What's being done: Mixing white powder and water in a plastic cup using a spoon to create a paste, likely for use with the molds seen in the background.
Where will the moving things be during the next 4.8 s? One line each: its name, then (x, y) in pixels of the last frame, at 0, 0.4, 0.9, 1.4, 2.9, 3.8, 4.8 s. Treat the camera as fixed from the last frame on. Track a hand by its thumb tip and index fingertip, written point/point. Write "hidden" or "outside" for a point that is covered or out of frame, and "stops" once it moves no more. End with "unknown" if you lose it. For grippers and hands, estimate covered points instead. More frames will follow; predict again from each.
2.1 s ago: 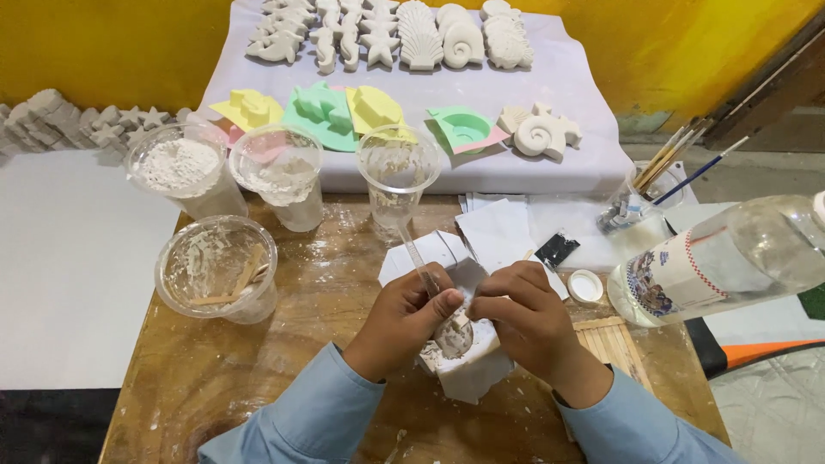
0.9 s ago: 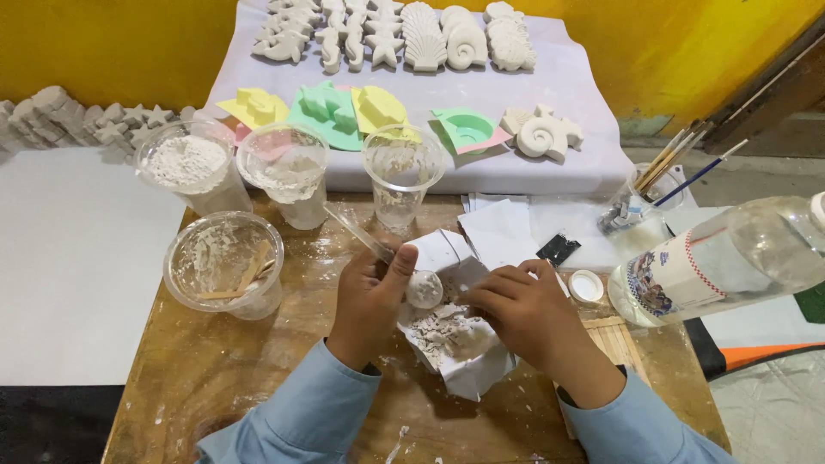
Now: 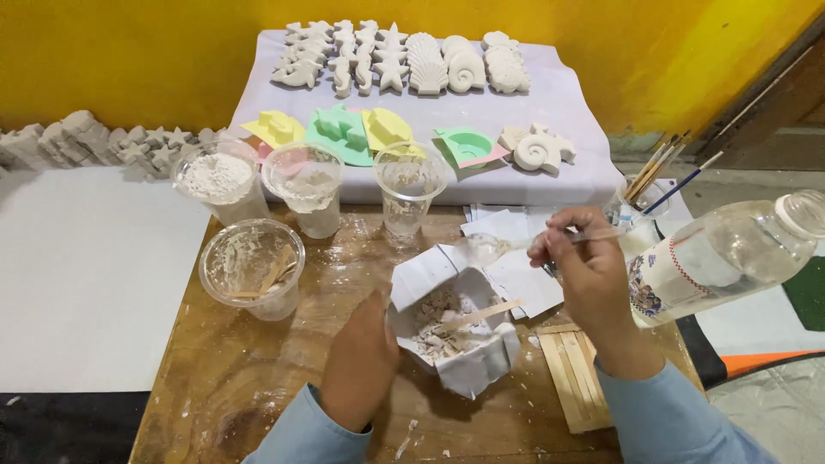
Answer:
clear plastic mixing cup: (407, 188) (407, 188) (423, 232) (452, 295) (429, 269) (416, 256) (403, 249)
clear plastic spoon with plaster residue: (541, 241) (435, 166) (419, 211) (457, 288) (408, 275) (394, 263) (377, 252)
paper-lined bowl of plaster scraps: (450, 321) (326, 392) (209, 399) (202, 398) stops
translucent plastic scooping spoon: hidden hidden hidden hidden (389, 191) (397, 180) (426, 164)
left hand: (383, 325)/(386, 289) (248, 413)/(246, 369) (127, 415)/(114, 395) (451, 414)/(379, 376) (447, 305)/(396, 246) (445, 288)/(371, 233) (439, 275)/(368, 239)
right hand: (550, 231)/(551, 225) (444, 153)/(448, 141) (463, 221)/(438, 219) (473, 270)/(469, 252) (403, 179)/(394, 177) (423, 134)/(410, 156) (496, 125)/(470, 141)

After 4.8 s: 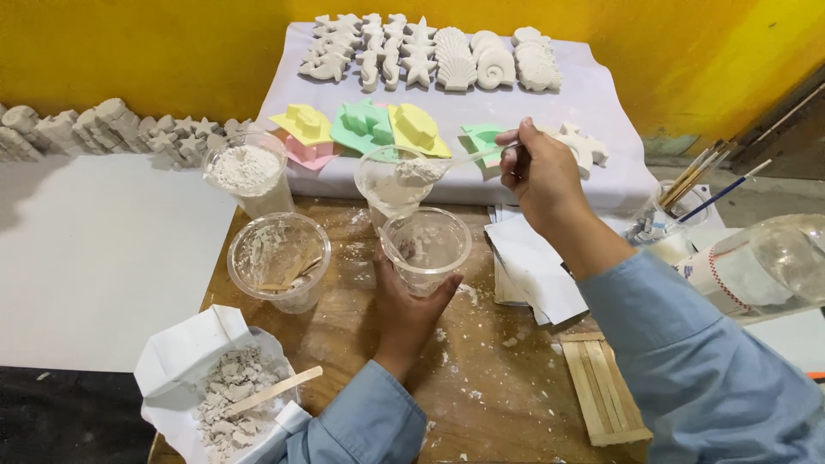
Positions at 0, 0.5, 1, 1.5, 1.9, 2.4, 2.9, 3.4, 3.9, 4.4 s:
clear plastic spoon with plaster residue: (398, 250) (405, 260) (399, 268) (407, 267) (405, 268) (398, 266) hidden hidden hidden hidden
translucent plastic scooping spoon: (451, 162) (450, 268) (430, 166) (403, 186) (416, 181) (421, 166) (441, 168) (427, 164) (409, 180) (423, 158)
left hand: (461, 277)/(390, 237) (465, 282)/(386, 236) (459, 281)/(391, 239) (461, 282)/(388, 223) (457, 284)/(386, 224) (447, 282)/(390, 244) (444, 274)/(377, 241) (446, 274)/(374, 234) (446, 279)/(370, 227) (444, 279)/(383, 239)
right hand: (526, 124)/(498, 141) (465, 266)/(460, 265) (496, 112)/(463, 144) (424, 143)/(414, 172) (458, 137)/(439, 158) (480, 129)/(455, 145) (532, 114)/(499, 138) (497, 114)/(461, 146) (435, 129)/(422, 155) (491, 115)/(465, 132)

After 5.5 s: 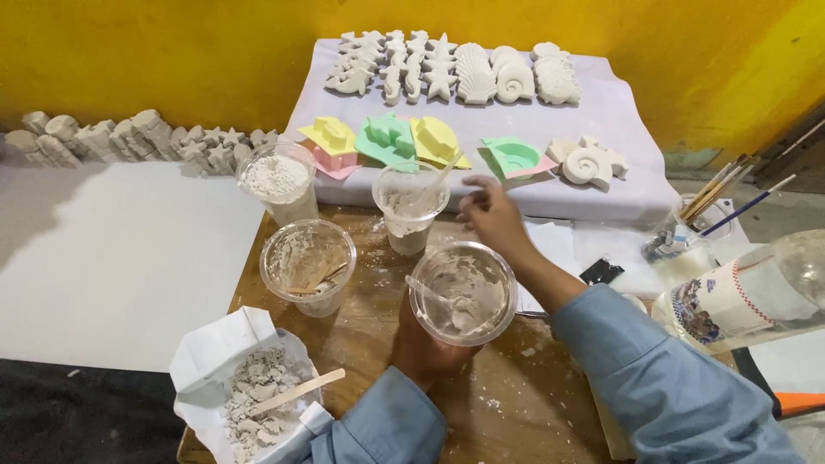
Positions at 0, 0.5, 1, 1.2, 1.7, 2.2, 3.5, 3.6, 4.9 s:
clear plastic mixing cup: (460, 294) (450, 297) (470, 272) (476, 287) (498, 314) (524, 346) (510, 329) (492, 311) (479, 302)
clear plastic spoon with plaster residue: (436, 298) (426, 297) (450, 282) (454, 286) hidden hidden hidden hidden hidden
clear labeled water bottle: (753, 293) (753, 293) (753, 293) (765, 289) (756, 286) (659, 298) (649, 300) (682, 291) (799, 286)
left hand: (458, 283)/(397, 242) (468, 294)/(414, 245) (496, 312)/(433, 245) (505, 331)/(455, 251) (512, 356)/(493, 277) (527, 398)/(527, 302) (519, 374)/(510, 288) (512, 351)/(485, 271) (504, 341)/(451, 265)
right hand: (457, 213)/(460, 190) (430, 209)/(440, 184) (805, 363)/outside (717, 334)/outside (708, 304)/outside (650, 328)/(738, 303) (633, 338)/(722, 290) (647, 347)/(761, 280) (701, 348)/(775, 343)

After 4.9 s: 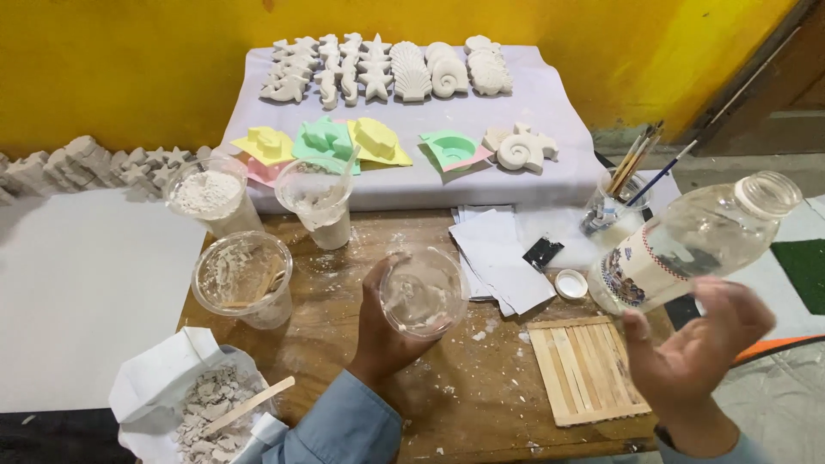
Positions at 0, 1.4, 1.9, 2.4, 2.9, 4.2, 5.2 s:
clear plastic mixing cup: (421, 295) (445, 304) stops
clear plastic spoon with plaster residue: hidden (449, 310) (444, 319) (453, 327) (450, 323) (448, 315) (449, 310)
left hand: (450, 329)/(390, 262) (471, 337)/(425, 275) (471, 337)/(429, 273) stops
right hand: (621, 313)/(680, 300) (465, 306)/(452, 320) (470, 302)/(461, 315) (461, 326)/(465, 322) (454, 319)/(462, 321) (457, 309)/(457, 309) (456, 309)/(455, 307)

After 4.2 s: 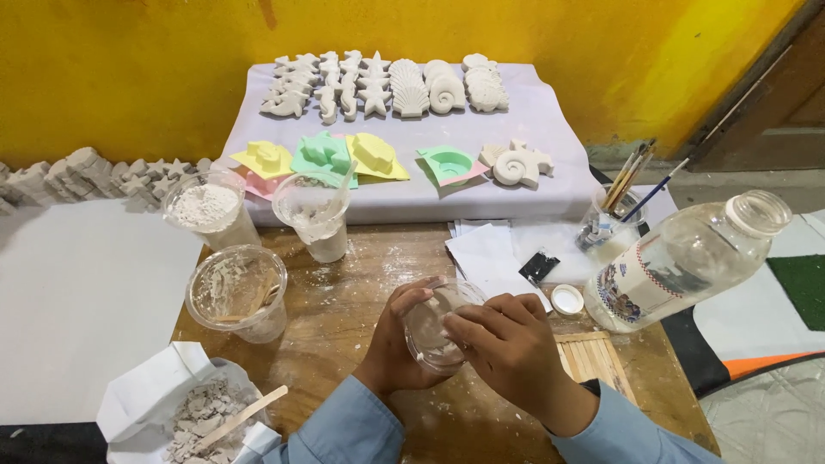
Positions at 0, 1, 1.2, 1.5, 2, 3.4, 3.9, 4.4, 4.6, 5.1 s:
right hand: (451, 324)/(450, 324) (450, 324)/(449, 323) (442, 338)/(447, 335) (449, 324)/(441, 327) (465, 320)/(447, 336) (446, 344)/(443, 347) (448, 343)/(443, 355) (446, 348)/(448, 347) (451, 328)/(446, 333) (462, 319)/(449, 330)

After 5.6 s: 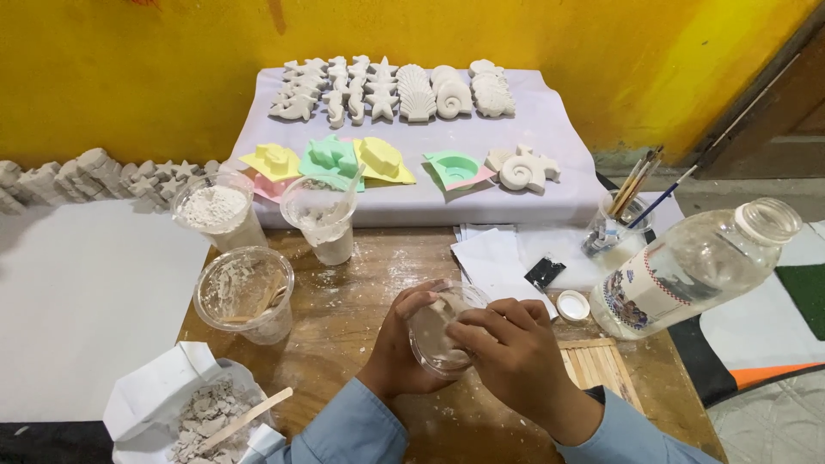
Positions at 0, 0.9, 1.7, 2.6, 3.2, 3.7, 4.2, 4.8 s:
clear plastic spoon with plaster residue: (446, 321) (449, 322) (448, 321) (445, 344) (444, 336) (452, 325) (452, 323) (444, 331)
right hand: (461, 327)/(453, 330) (464, 331)/(455, 332) (464, 332)/(453, 333) (462, 349)/(460, 349) (457, 333)/(452, 331) (458, 329)/(455, 326) (461, 331)/(458, 333) (461, 332)/(452, 332)

